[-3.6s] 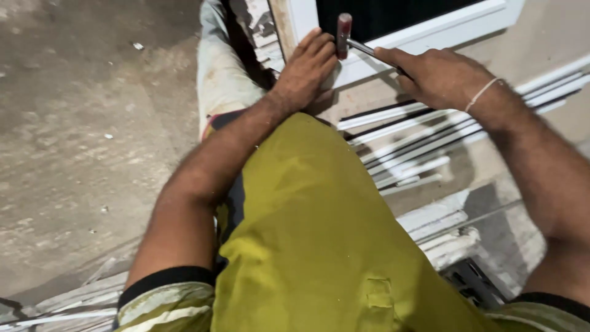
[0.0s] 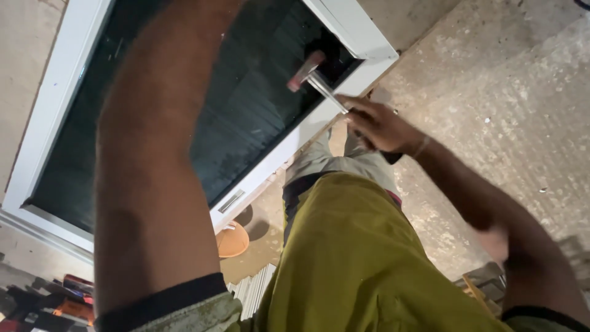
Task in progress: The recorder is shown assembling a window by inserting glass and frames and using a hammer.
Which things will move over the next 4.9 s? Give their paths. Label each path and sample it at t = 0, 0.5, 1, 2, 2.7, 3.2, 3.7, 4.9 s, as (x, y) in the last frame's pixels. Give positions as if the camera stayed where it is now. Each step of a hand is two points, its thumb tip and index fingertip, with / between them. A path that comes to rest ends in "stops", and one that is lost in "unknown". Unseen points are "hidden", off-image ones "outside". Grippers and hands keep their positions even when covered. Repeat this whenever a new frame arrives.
small mallet with red tips: (336, 101) (299, 121) (404, 56) outside outside hidden hidden hidden
right hand: (350, 117)/(338, 95) (326, 124)/(310, 102) (410, 81)/(405, 41) outside outside outside outside outside

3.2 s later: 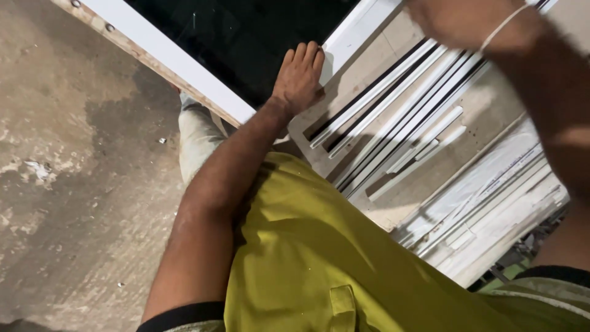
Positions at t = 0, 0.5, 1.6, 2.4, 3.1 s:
left hand: (321, 94)/(319, 50) (325, 91)/(327, 50) (333, 79)/(339, 37) (335, 79)/(337, 37) (301, 107)/(302, 77)
right hand: (412, 14)/(409, 3) (400, 14)/outside (431, 3)/outside outside (416, 61)/(447, 29)

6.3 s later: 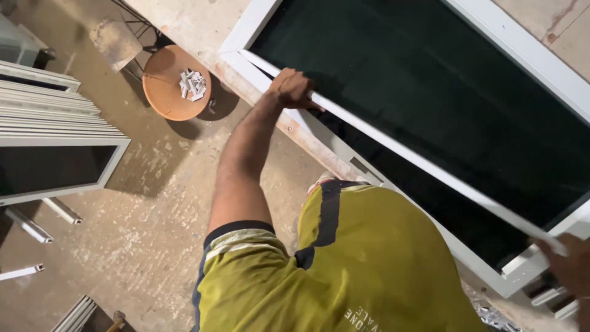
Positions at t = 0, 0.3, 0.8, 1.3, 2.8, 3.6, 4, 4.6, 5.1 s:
small mallet with red tips: hidden hidden hidden hidden hidden hidden (574, 302) (546, 320) outside
long white glazing bead strip: (406, 153) (417, 155) (419, 157) (417, 156) (426, 175) (420, 175) (412, 169) (392, 169) (390, 168)
left hand: (320, 110)/(305, 95) (335, 115)/(330, 88) (352, 113)/(342, 90) (346, 105)/(336, 85) (434, 196)/(426, 176) (424, 221)/(443, 190) (420, 221)/(437, 187) (401, 213)/(406, 179) (400, 211)/(401, 181)
right hand: (551, 247)/(569, 255) (513, 223)/(533, 218) (471, 211)/(495, 223) (460, 209)/(482, 221) (463, 217)/(487, 208) unknown

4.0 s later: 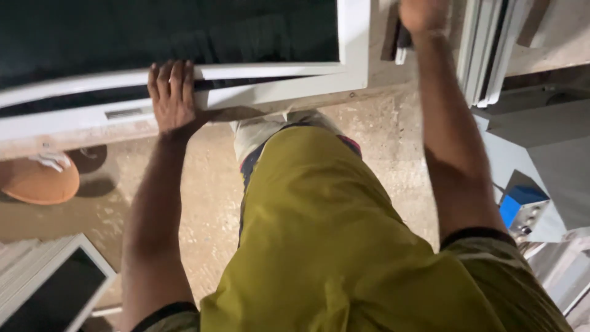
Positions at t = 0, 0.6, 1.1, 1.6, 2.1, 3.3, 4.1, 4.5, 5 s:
small mallet with red tips: (404, 37) (377, 88) (409, 55) (370, 90) (382, 48) (283, 85) (233, 130) (204, 133) (120, 135)
long white glazing bead strip: (138, 77) (133, 95) (135, 93) (134, 94) (129, 94) (118, 99) (131, 108) (130, 107) (118, 106)
left hand: (226, 107)/(188, 65) (203, 118)/(162, 87) (202, 117)/(165, 91) (202, 113)/(166, 89) (199, 114)/(165, 92) (199, 117)/(169, 92) (130, 129)/(91, 102) (133, 128)/(97, 101) (131, 130)/(101, 100)
right hand: (440, 3)/outside (385, 114)/(387, 87) (391, 98)/(397, 65) (382, 95)/(380, 73) (387, 70)/(384, 40) (287, 108)/(286, 77) (244, 149)/(229, 111) (212, 133)/(204, 98) (124, 153)/(116, 113)

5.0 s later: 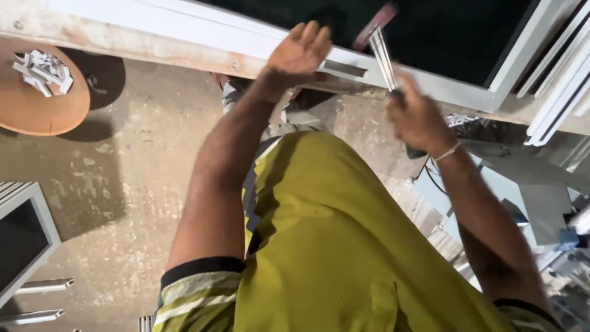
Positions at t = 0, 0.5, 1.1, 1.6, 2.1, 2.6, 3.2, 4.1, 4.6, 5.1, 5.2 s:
small mallet with red tips: (391, 83) (378, 68) (328, 57) (263, 63) (255, 49) (198, 38) outside (115, 38) (119, 25) (157, 61) (177, 76)
left hand: (323, 81)/(322, 42) (271, 64)/(260, 23) (256, 64)/(250, 21) (193, 45)/(168, 3) (194, 48)/outside (112, 30)/outside (100, 25)/outside (97, 28)/outside (98, 28)/outside (92, 18)/outside (89, 21)/outside
right hand: (386, 100)/(397, 62) (362, 90)/(378, 55) (319, 80)/(336, 44) (283, 64)/(290, 21) (261, 69)/(259, 34) (191, 73)/(200, 25) (125, 47)/outside (135, 72)/(121, 22) (129, 62)/(109, 13) (167, 87)/(160, 50) (189, 107)/(185, 71)

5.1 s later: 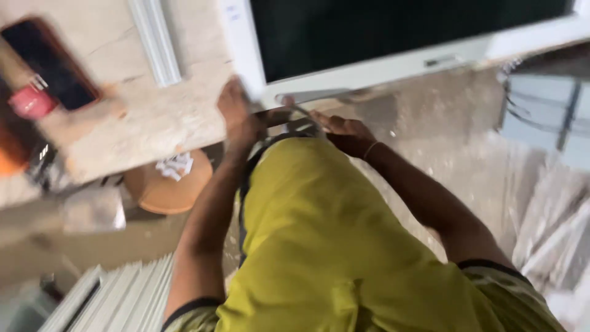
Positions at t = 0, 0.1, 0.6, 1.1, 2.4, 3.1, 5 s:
small mallet with red tips: (312, 118) (323, 123) (423, 104) (517, 65) (558, 30) (202, 54) (205, 25)
white-framed window with dark glass: (406, 23) (406, 23) (406, 23) (406, 23) (406, 23) (406, 23) outside
left hand: (268, 109)/(233, 78) (272, 111)/(237, 78) (348, 109)/(348, 69) (457, 77)/(465, 42) (337, 111)/(308, 103) (226, 79)/(212, 72) outside
right hand: (322, 133)/(313, 110) (337, 140)/(329, 117) (415, 121)/(432, 101) (514, 87)/(531, 67) (539, 54)/(567, 27) (392, 62)/(382, 38) unknown

